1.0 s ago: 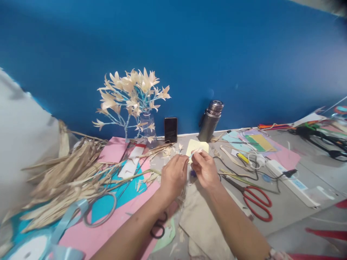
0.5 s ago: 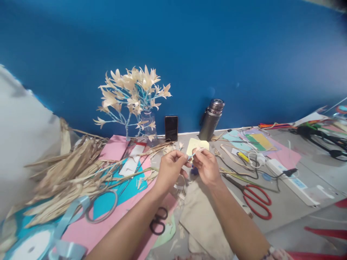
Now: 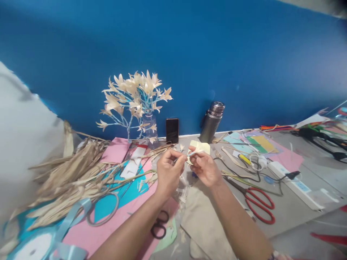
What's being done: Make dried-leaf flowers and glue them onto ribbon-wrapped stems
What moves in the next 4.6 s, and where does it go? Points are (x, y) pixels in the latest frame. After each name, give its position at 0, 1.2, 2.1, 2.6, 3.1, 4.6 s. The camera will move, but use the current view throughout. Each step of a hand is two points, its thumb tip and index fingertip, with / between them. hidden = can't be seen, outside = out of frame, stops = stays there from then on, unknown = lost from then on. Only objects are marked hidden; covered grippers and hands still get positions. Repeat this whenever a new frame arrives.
blue hot glue gun: (195, 174) (195, 174) hidden hidden hidden (199, 169)
left hand: (185, 155)/(182, 160) (191, 162)/(192, 167) (187, 159)/(188, 164) (187, 157)/(187, 159) (191, 162)/(186, 165) (188, 158)/(185, 159)
right hand: (196, 159)/(193, 152) (195, 153)/(196, 160) (194, 155)/(195, 160) (194, 154)/(194, 160) (190, 156)/(190, 161) (202, 175)/(206, 170)

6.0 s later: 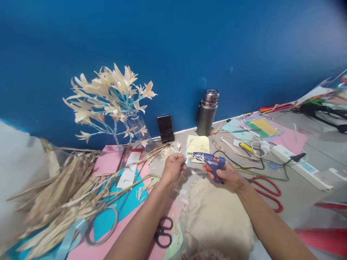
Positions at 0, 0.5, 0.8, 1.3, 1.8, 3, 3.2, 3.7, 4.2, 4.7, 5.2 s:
dried-leaf flower on a blue ribbon-wrapped stem: (187, 158) (188, 159) (188, 158) (189, 159) (200, 163) (204, 162) (206, 162) (211, 169) (204, 160) (179, 153) (182, 160)
blue hot glue gun: (211, 162) (212, 163) (212, 163) (208, 159) (198, 173) stops
left hand: (189, 158)/(185, 160) (189, 160)/(184, 162) (189, 160)/(184, 162) (191, 160)/(185, 161) (201, 172)/(198, 176) (200, 174)/(198, 176) (198, 175)/(198, 178) (209, 181)/(203, 179) (198, 172)/(198, 176) (174, 166)/(177, 170) (175, 172)/(179, 170)
right hand: (218, 172)/(205, 167) (218, 174)/(206, 167) (218, 173)/(206, 166) (206, 166)/(205, 159) (209, 160)/(203, 159) (215, 173)/(203, 156) (211, 164)/(207, 161) (218, 166)/(213, 162) (218, 157)/(221, 168) (187, 160)/(185, 157) (183, 157)/(187, 160)

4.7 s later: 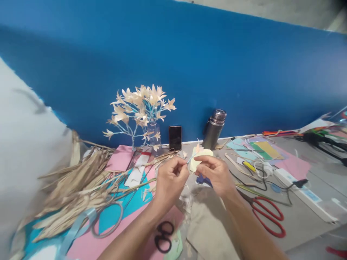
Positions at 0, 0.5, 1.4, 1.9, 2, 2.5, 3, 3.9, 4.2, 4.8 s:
dried-leaf flower on a blue ribbon-wrapped stem: (192, 157) (192, 165) (193, 167) (191, 173) (187, 170) (189, 175) (186, 179) (185, 180) (182, 180) (181, 179)
left hand: (186, 168)/(189, 171) (186, 173)/(188, 173) (189, 179)/(188, 180) (188, 182)/(185, 182) (187, 180)/(183, 182) (188, 183)/(184, 186) (186, 189)/(179, 190) (183, 189)/(179, 190) (178, 186)/(174, 190) (176, 186)/(176, 190)
right hand: (197, 165)/(195, 162) (195, 161)/(197, 165) (194, 167)/(195, 168) (195, 170)/(193, 168) (194, 172)/(191, 167) (191, 172)/(190, 172) (192, 177)/(189, 174) (188, 178)/(188, 178) (186, 182)/(182, 177) (177, 184)/(179, 184)

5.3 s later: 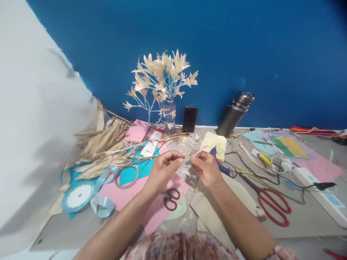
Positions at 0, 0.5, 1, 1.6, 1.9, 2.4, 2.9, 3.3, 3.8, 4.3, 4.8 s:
dried-leaf flower on a blue ribbon-wrapped stem: (194, 155) (187, 154) (181, 148) (193, 152) (195, 154) (196, 157) (190, 146) (204, 140) (207, 135) (209, 133) (210, 134)
blue hot glue gun: (219, 162) (219, 162) (219, 162) (219, 162) (219, 162) (219, 162) (219, 162) (220, 155) (264, 141) (240, 148) (240, 149)
left hand: (183, 160)/(184, 160) (182, 160)/(179, 163) (180, 159)/(175, 160) (189, 164)/(185, 166) (198, 167)/(188, 166) (196, 169)/(190, 169) (192, 151)/(185, 150) (207, 142)/(203, 139) (209, 139)/(204, 137) (207, 141)/(206, 140) (208, 142)/(208, 141)
right hand: (191, 158)/(195, 163) (184, 159)/(187, 165) (208, 157)/(207, 168) (193, 148)/(199, 154) (195, 148)/(199, 155) (198, 149)/(198, 154) (220, 153)/(220, 159) (213, 165)/(217, 160) (250, 149)/(239, 147) (235, 160)/(222, 156) (238, 160)/(224, 155)

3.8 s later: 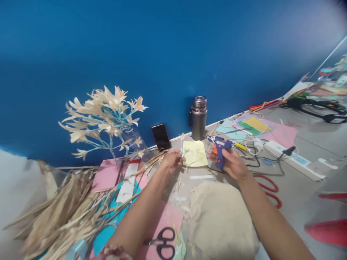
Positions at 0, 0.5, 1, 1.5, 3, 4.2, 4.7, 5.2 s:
dried-leaf flower on a blue ribbon-wrapped stem: (182, 149) (181, 149) (181, 150) (183, 150) (196, 157) (192, 159) (198, 157) (194, 161)
blue hot glue gun: (221, 148) (205, 163) (208, 161) (204, 156) (198, 178) stops
left hand: (185, 153)/(180, 153) (182, 158)/(181, 158) (183, 159)/(182, 159) (185, 160)/(183, 160) (196, 176)/(191, 175) (188, 176)/(185, 174) (192, 175)/(189, 172) (192, 182)/(186, 180)
right hand: (221, 150)/(213, 150) (212, 169)/(201, 168) (214, 168)/(202, 165) (203, 162)/(201, 160) (197, 160)/(197, 162) (194, 161)/(191, 159) (194, 161)/(193, 164) (189, 167)/(191, 171)

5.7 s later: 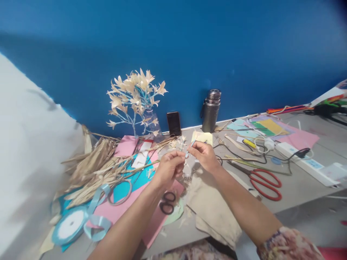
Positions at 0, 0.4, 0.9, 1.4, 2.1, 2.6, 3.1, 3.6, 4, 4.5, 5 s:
dried-leaf flower on a blue ribbon-wrapped stem: (190, 148) (191, 146) (190, 150) (185, 159) (179, 161) (177, 161) (180, 158) (180, 159) (180, 153) (189, 142) (189, 142)
blue hot glue gun: (202, 150) (202, 150) (202, 150) (202, 150) (202, 150) (202, 150) (202, 150) (202, 150) (202, 150) (202, 149) (219, 135)
left hand: (188, 160)/(185, 159) (183, 162)/(182, 165) (182, 154)/(182, 157) (188, 158)/(187, 162) (182, 155)/(177, 159) (180, 158)/(179, 159) (182, 160)/(180, 162) (180, 162)/(177, 164) (181, 155)/(176, 155) (191, 143)/(188, 143) (193, 145)/(189, 144)
right hand: (187, 149)/(192, 155) (188, 150)/(191, 156) (188, 155)/(189, 159) (186, 166)/(185, 170) (181, 162)/(178, 165) (180, 167)/(178, 165) (183, 165)/(181, 166) (181, 164)/(182, 160) (187, 154)/(187, 153) (204, 158)/(208, 154) (217, 138)/(217, 138)

